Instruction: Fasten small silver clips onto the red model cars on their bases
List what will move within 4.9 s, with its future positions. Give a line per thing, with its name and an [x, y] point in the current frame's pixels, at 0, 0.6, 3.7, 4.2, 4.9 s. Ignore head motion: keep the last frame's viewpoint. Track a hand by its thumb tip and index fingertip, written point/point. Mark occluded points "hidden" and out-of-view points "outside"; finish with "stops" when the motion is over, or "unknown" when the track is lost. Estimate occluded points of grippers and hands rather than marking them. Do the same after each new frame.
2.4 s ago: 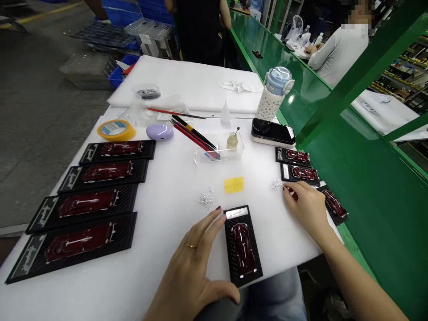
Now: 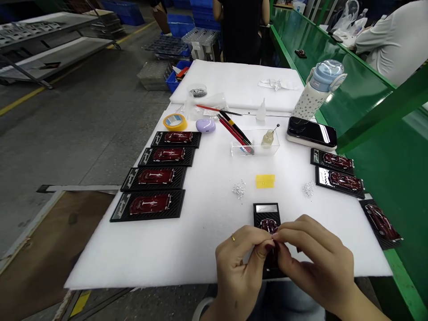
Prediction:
red model car on black base: [268, 227] [268, 227] hidden hidden [269, 254]
left hand: [270, 239]/[279, 247] [260, 273]/[263, 266] unknown
right hand: [283, 238]/[276, 244] [271, 183]/[270, 187] [289, 228]/[283, 233] [292, 229]/[282, 227] [307, 230]/[303, 223]

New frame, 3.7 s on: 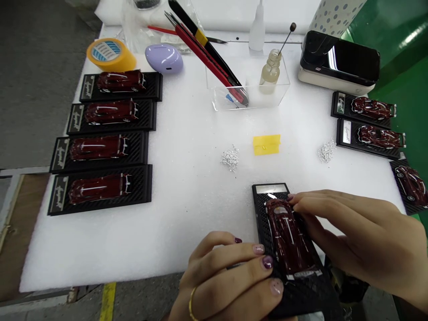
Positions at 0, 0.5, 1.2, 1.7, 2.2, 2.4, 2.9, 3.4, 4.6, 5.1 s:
right hand: [307, 210]/[298, 216] [311, 210]/[297, 209] [327, 206]/[324, 198] [329, 209]/[329, 202] [305, 230]/[291, 240] [308, 231]/[298, 247] [325, 221]/[336, 236] [324, 200]/[331, 194] [309, 246]/[303, 221] [287, 271]/[294, 214]

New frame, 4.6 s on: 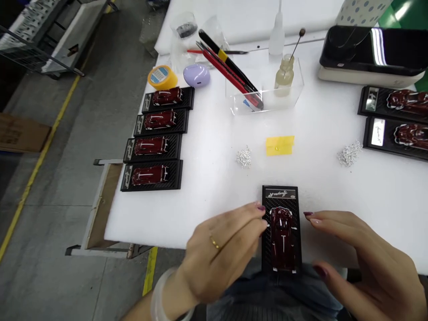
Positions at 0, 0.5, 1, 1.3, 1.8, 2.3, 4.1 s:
red model car on black base: [282, 232] [282, 232] [282, 232] [282, 232] [285, 235] [297, 230] hidden
red model car on black base: [152, 176] [152, 176] [152, 176] [152, 176] [152, 176] [152, 176] [248, 220]
left hand: [250, 222]/[260, 216] [258, 237]/[268, 222] [258, 235]/[269, 221] [259, 236]/[270, 222] [272, 279]/[262, 246] [268, 245]/[267, 221] [257, 251]/[220, 187]
right hand: [317, 252]/[309, 225] [292, 274]/[301, 217] [291, 279]/[301, 215] [289, 274]/[298, 213] [291, 270]/[318, 204] [309, 306]/[325, 203] [377, 71]/[356, 70]

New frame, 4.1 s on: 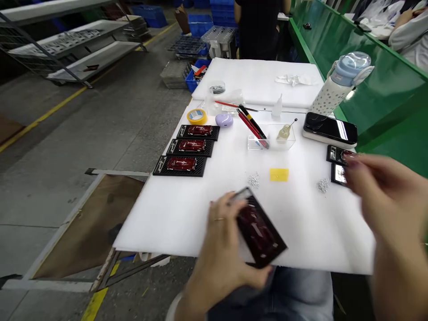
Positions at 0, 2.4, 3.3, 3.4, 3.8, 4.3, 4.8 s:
red model car on black base: [257, 228] [273, 226] stops
thin glue needle with dark knob: [293, 123] [291, 202] [330, 116] [334, 105] [286, 120] stops
left hand: [260, 260]/[241, 200] [274, 271]/[268, 200] [272, 274]/[267, 201] [271, 273]/[268, 201] [270, 267]/[268, 201] [265, 287]/[259, 198] [261, 226]/[266, 214]
right hand: [326, 148]/[318, 144] [294, 195]/[294, 204] unknown

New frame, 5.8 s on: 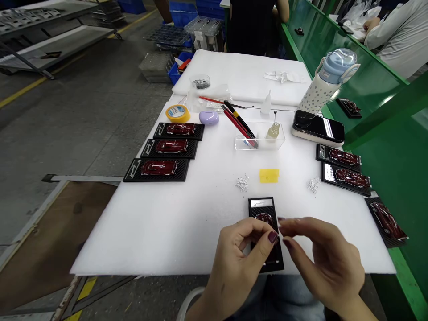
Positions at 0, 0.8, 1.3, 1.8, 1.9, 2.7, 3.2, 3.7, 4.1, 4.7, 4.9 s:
red model car on black base: [265, 227] [265, 227] [265, 233] [270, 236] [270, 235] [270, 235] [270, 237] [271, 238] [271, 239] [264, 237] [264, 237]
left hand: [279, 230]/[277, 244] [271, 264]/[257, 216] [270, 266]/[258, 220] [280, 297]/[251, 213] [278, 296]/[250, 212] [276, 306]/[245, 209] [277, 292]/[245, 209] [279, 303]/[244, 210] [278, 299]/[244, 211] [262, 258]/[255, 224] [243, 194]/[245, 196]
right hand: [291, 240]/[290, 228] [285, 193]/[281, 194] [274, 179]/[272, 181] [280, 178]/[277, 180] [281, 180]/[279, 183] [281, 214]/[273, 212] [280, 214]/[273, 214] [279, 214]/[272, 212] [281, 214]/[275, 213] [301, 219]/[296, 212] [301, 219]/[297, 215]

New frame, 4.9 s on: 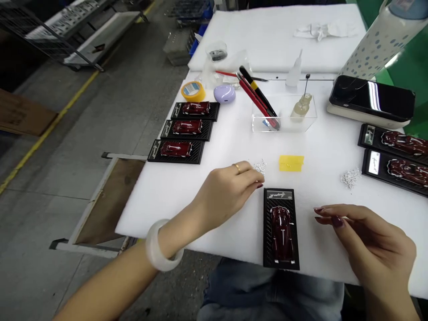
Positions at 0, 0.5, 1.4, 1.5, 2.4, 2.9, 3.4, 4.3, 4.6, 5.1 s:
left hand: [258, 183]/[260, 184] [276, 188]/[277, 199] [291, 225]/[300, 233] [293, 218]/[299, 223] [281, 164]/[283, 163] [272, 166]/[278, 163] [256, 229]/[267, 222] [257, 235]/[268, 222] [258, 235]/[269, 221] [256, 230]/[260, 214]
right hand: [330, 220]/[325, 214] [321, 230]/[317, 227] [317, 229]/[314, 237] [321, 228]/[319, 234] [329, 220]/[328, 216] [332, 223]/[330, 220] [301, 256]/[302, 235] [299, 260]/[302, 237] [297, 258]/[301, 236] [293, 264]/[301, 232]

